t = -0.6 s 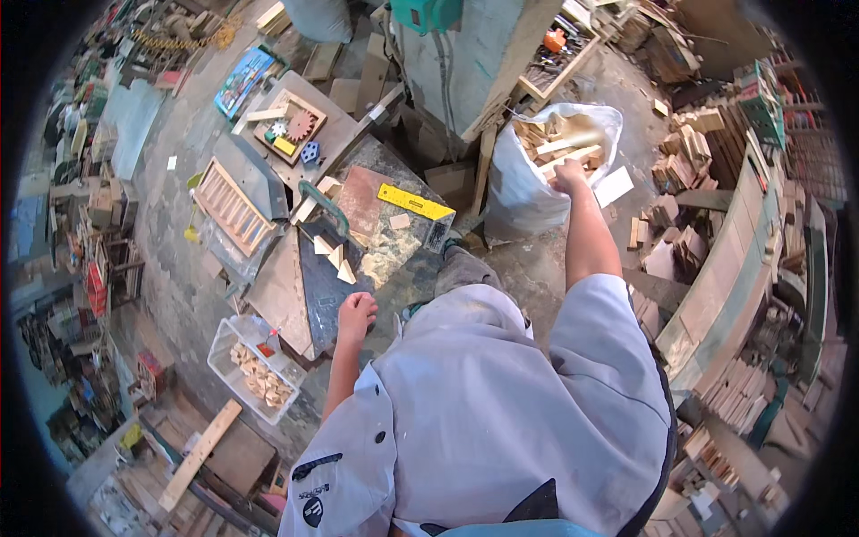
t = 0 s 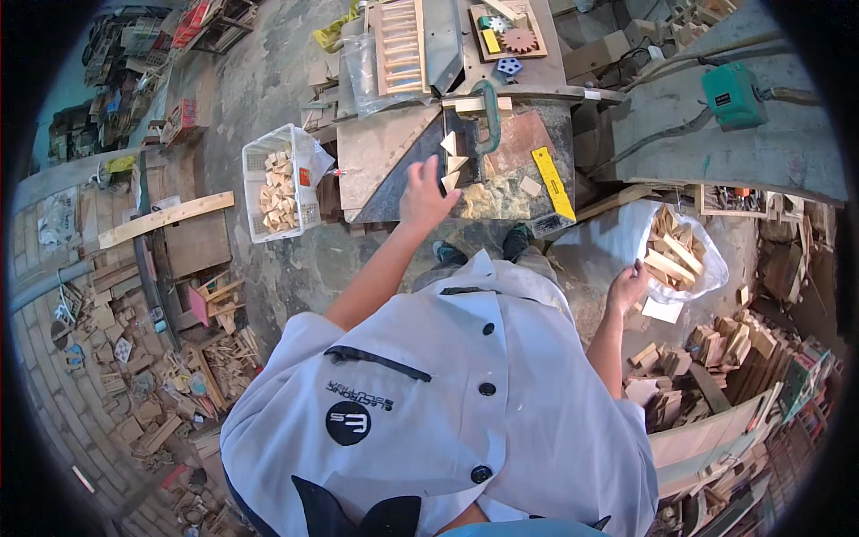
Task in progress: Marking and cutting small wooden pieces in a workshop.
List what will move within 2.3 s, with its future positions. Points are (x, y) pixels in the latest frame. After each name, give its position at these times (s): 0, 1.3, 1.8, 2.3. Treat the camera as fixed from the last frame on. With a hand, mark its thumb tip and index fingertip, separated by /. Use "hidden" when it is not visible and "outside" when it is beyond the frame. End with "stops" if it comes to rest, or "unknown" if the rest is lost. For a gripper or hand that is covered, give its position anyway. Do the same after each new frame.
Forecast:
bunch of small triangular wooden pieces: (452, 161) (362, 121) (358, 140) (358, 140)
left hand: (455, 193)/(433, 157) (385, 136)/(379, 121) (403, 268)/(402, 266) (393, 340)/(395, 346)
right hand: (630, 267)/(636, 259) (553, 314)/(556, 312) (481, 218)/(487, 210) (428, 155)/(419, 139)

